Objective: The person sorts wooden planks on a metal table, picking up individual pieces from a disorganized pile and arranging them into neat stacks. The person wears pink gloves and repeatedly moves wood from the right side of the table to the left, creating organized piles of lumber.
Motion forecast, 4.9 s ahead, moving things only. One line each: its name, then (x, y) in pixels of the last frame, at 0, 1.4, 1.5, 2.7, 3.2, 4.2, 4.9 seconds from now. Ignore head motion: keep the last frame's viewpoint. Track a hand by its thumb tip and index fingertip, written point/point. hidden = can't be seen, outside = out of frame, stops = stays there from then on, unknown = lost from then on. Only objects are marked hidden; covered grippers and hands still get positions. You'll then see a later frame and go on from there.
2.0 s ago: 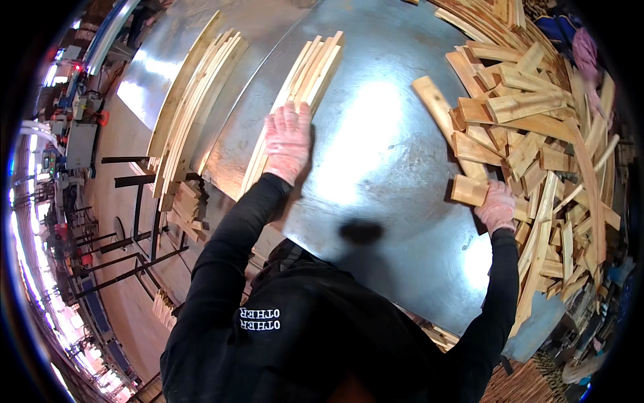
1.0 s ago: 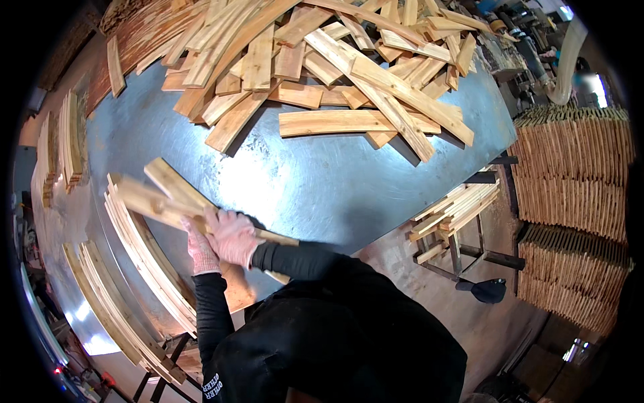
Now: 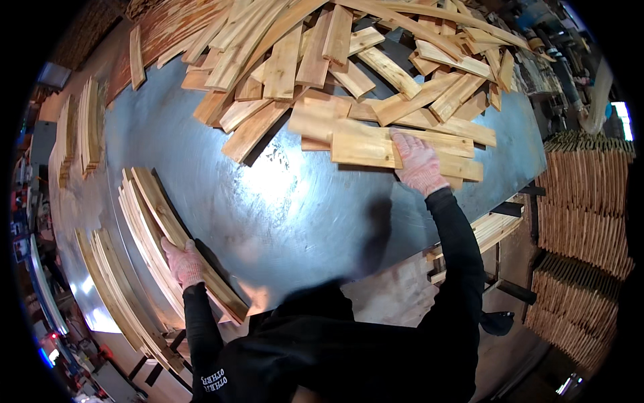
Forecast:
wooden plank: (186, 247) (179, 236) (171, 235) hidden hidden hidden hidden
wooden plank: (173, 247) (184, 231) (179, 230) hidden hidden hidden hidden
small bunch of planks: (402, 151) (196, 238) (192, 240) (125, 271) (188, 227) (189, 258) (180, 273)
left hand: (189, 243)/(162, 238) (200, 258)/(197, 266) (194, 264)/(187, 264) (107, 302)/(80, 268) (244, 267)/(244, 274) (236, 315)/(229, 310) (213, 322)/(211, 319)
right hand: (392, 162)/(393, 127) (185, 218)/(192, 217) (183, 218)/(188, 219) (141, 218)/(141, 198) (191, 181)/(201, 185) (202, 233)/(214, 202) (193, 238)/(204, 205)

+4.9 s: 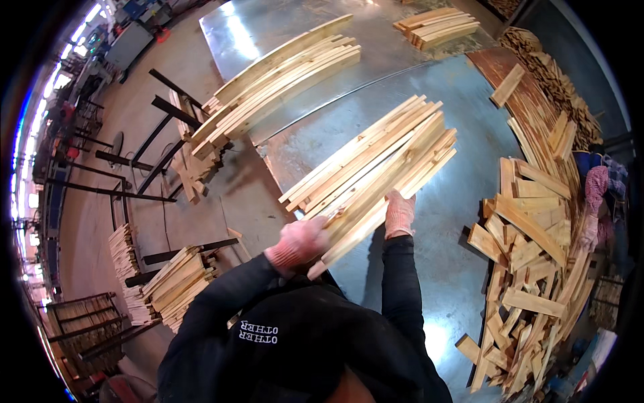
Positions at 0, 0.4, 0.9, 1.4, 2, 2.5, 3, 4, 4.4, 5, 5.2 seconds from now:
bundle of pale planks: (357, 153) (357, 153) (357, 153) (357, 153) (357, 153) (475, 85) (389, 144) (285, 101) stops
small bunch of planks: (387, 201) (396, 218) (409, 212) (283, 58) (295, 44) (295, 44) (295, 44) (295, 44) hidden hidden hidden
plank with bark edge: hidden hidden hidden hidden hidden hidden (403, 144) (332, 121) (265, 112) (179, 162) (195, 247)
left hand: (321, 231)/(322, 226) (337, 224)/(342, 207) (369, 250)/(366, 219) (255, 98)/(254, 70) (317, 95)/(321, 68) (468, 68)/(477, 48) (372, 147)/(368, 131) (299, 160)/(300, 136) (236, 163)/(259, 159) (187, 244)/(175, 217) (185, 283)/(177, 261)
right hand: (386, 186)/(409, 189) (424, 195)/(410, 197) (426, 220)/(413, 230) (410, 210)/(406, 210) (415, 168)/(424, 174) (513, 108)/(508, 96) (376, 158)/(404, 166) (320, 144)/(322, 146) (313, 139)/(334, 140) (287, 125)/(295, 119) (241, 195)/(202, 189)

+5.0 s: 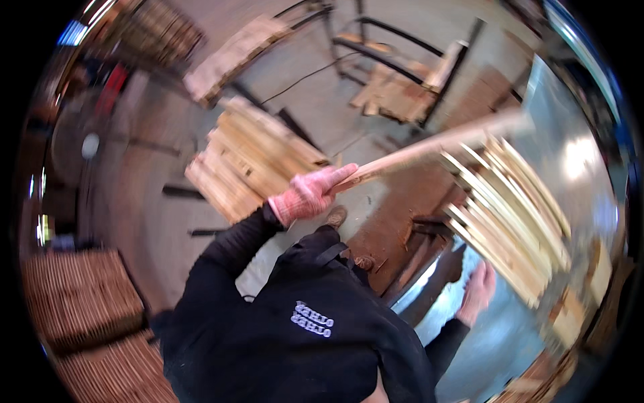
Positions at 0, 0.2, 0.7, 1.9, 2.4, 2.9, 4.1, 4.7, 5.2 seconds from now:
bundle of pale planks: (498, 242) (498, 242) (498, 242) (498, 242) (498, 242) (498, 242) (498, 242) (498, 242) (534, 222)
stack of long pale planks: (518, 207) (518, 207) (518, 207) (518, 207) (544, 201) (540, 205) (535, 189) stops
plank with bark edge: (423, 149) (329, 213) (250, 189) hidden hidden hidden hidden hidden hidden
long wooden plank: (538, 186) (538, 186) (538, 186) (538, 186) (557, 181) (558, 188) (506, 70) (432, 72) (470, 67)
left hand: (326, 193)/(352, 166) (276, 207)/(298, 190) (263, 194)/(258, 197) (342, 166)/(344, 168) (527, 158)/(526, 140) (529, 171)/(525, 155) (486, 75)/(485, 76) (418, 89)/(408, 76) (489, 53)/(492, 46)
right hand: (480, 263)/(485, 261) (410, 261)/(404, 207) (273, 196)/(276, 179) (451, 212)/(459, 202) (554, 217)/(551, 248) (552, 216)/(550, 246) (527, 246)/(520, 262) (531, 263)/(535, 271) (539, 232)/(536, 241)

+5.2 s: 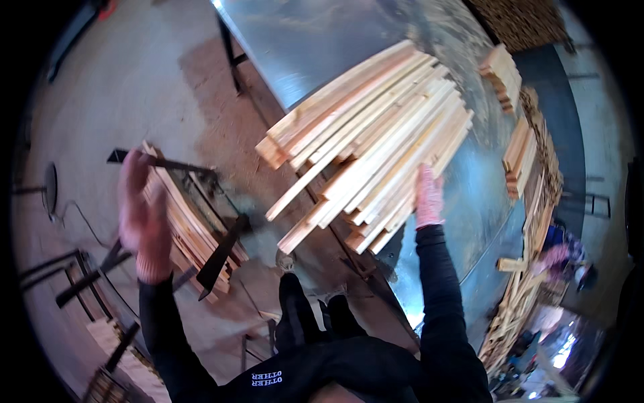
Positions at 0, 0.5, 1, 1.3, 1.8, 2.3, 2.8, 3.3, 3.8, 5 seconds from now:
bundle of pale planks: (413, 171) (399, 157) (358, 103) (355, 94) stops
stack of long pale planks: (362, 131) (362, 110) (370, 71) (372, 83) stops
wooden plank: hidden hidden (512, 222) (512, 222) (512, 222) (512, 222) (512, 222) (445, 253) (443, 256) (440, 264)
wooden plank: hidden hidden (514, 304) (514, 304) (514, 304) (502, 277) (475, 297) (483, 286) (443, 275) (448, 276)
wooden plank: hidden hidden hidden hidden hidden (479, 284) (479, 284) (479, 284) (483, 267) (447, 269)
wooden plank: hidden hidden hidden hidden hidden (492, 287) (486, 296) (486, 296) (486, 296) (458, 279)
orange-toned plank: hidden hidden hidden hidden (508, 274) (501, 263) (479, 298) stops
wooden plank: hidden hidden hidden hidden hidden (501, 295) (489, 307) (502, 314) stops
left hand: (154, 190)/(137, 162) (297, 118)/(282, 93) (378, 170)/(370, 143) (467, 277)/(467, 264) (491, 298)/(507, 274) (474, 315)/(472, 287) (464, 309)/(471, 298) (450, 291)/(446, 282) (451, 294)/(440, 289) (456, 296)/(448, 291)
right hand: (427, 169)/(427, 165) (365, 197)/(396, 190) (457, 251)/(458, 247) (494, 305)/(496, 311) (504, 304)/(503, 308) (486, 294)/(486, 291) (460, 325)/(467, 317) (470, 307)/(480, 296) (481, 298)/(483, 290) (459, 316)/(474, 306)

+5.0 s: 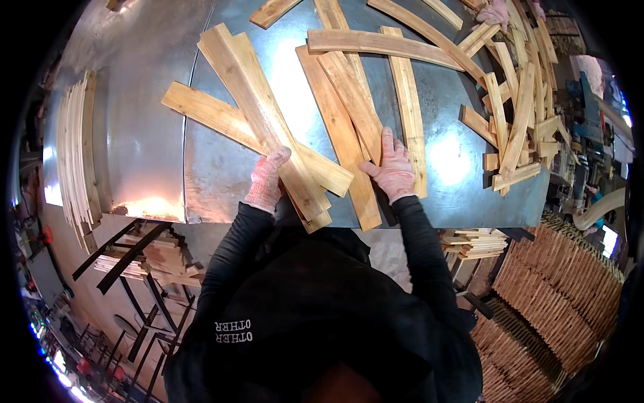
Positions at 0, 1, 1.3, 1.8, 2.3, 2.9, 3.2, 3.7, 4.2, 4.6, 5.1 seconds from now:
wooden plank: (272, 121) (236, 124) (239, 124) hidden hidden hidden hidden hidden hidden hidden hidden
wooden plank: (257, 136) (217, 133) (218, 130) (232, 129) (204, 129) (209, 128) (200, 121) (200, 127) (200, 133) stops
wooden plank: (260, 126) (229, 137) (231, 132) (242, 128) hidden hidden hidden hidden hidden hidden hidden
wooden plank: (352, 101) (234, 136) (241, 130) (249, 123) hidden hidden hidden hidden hidden hidden hidden
orange-toned plank: (340, 139) (337, 120) (316, 110) (256, 120) (222, 128) (226, 130) (220, 127) (225, 121) (232, 112) stops
wooden plank: (352, 71) (352, 71) (352, 71) (351, 67) (324, 105) (233, 130) (233, 121) (236, 118) stops
pinkish-brown plank: (387, 44) (387, 44) (387, 44) (387, 44) (387, 44) (387, 44) (389, 49) (406, 40) (424, 40) (355, 63) (355, 63)
wooden plank: (408, 111) (408, 111) (408, 111) (408, 111) (408, 111) (408, 111) (408, 111) (441, 15) (451, 18) (388, 41) (393, 36)
wooden plank: (433, 35) (433, 35) (433, 35) (433, 35) (433, 35) (433, 35) (433, 35) (433, 35) (430, 52) (356, 57) (328, 72)
wooden plank: (277, 10) (277, 10) (277, 10) (277, 10) (277, 10) (277, 10) (277, 10) outside outside (375, 13) (348, 22)
left hand: (284, 150)/(288, 147) (240, 141)/(239, 139) (239, 141)/(240, 139) (253, 141)/(243, 139) (221, 184)/(174, 162) (242, 191)/(192, 172) (238, 192)/(187, 170) (286, 13)/outside (313, 34)/(327, 42) (346, 104)/(351, 111) (340, 119)/(337, 120)
right hand: (366, 160)/(388, 128) (347, 203)/(367, 172) (333, 163)/(330, 145) (348, 130)/(374, 104) (327, 183)/(324, 157) (317, 101)/(322, 75) (390, 76)/(417, 54) (428, 79)/(442, 52) (434, 50)/(428, 46) (368, 64)/(361, 66) (373, 69)/(364, 73)

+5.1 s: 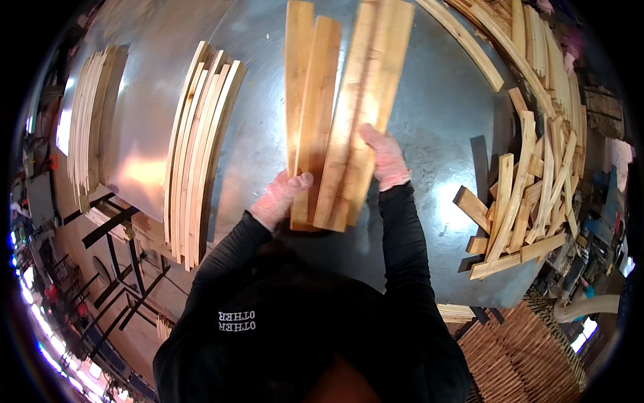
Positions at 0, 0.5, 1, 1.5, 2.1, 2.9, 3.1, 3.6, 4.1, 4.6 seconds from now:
pinkish-brown plank: (350, 116) (321, 89) (316, 86) (232, 154) hidden hidden hidden hidden (235, 175) (235, 175)
wooden plank: (380, 111) (325, 101) (320, 98) (241, 155) hidden hidden hidden hidden (239, 172) (239, 172)
wooden plank: (317, 121) (306, 97) (299, 95) (223, 146) hidden hidden hidden hidden hidden hidden
wooden plank: (299, 106) (303, 83) (298, 82) (217, 148) hidden hidden hidden hidden hidden hidden
wooden plank: (465, 40) (465, 40) (427, 42) (412, 150) (472, 320) (437, 312) (445, 313) (473, 332) hidden hidden
long wooden plank: hidden hidden hidden hidden hidden (497, 201) (497, 201) (497, 201) (497, 201) (464, 126)
left hand: (312, 180)/(316, 172) (305, 185)/(275, 148) (303, 187)/(270, 151) (229, 230)/(203, 210) (213, 205)/(186, 187) (462, 165)/(448, 143) (434, 125)/(447, 113) (451, 191)/(447, 175) (398, 233)/(386, 234) (421, 175)/(405, 146)
right hand: (369, 127)/(363, 124) (352, 137)/(352, 129) (434, 81)/(447, 74) (398, 192)/(387, 180) (432, 316)/(439, 316) (413, 307)/(424, 303) (419, 312)/(430, 307) (470, 310)/(479, 315) (446, 252)/(473, 224) (490, 161)/(513, 139)

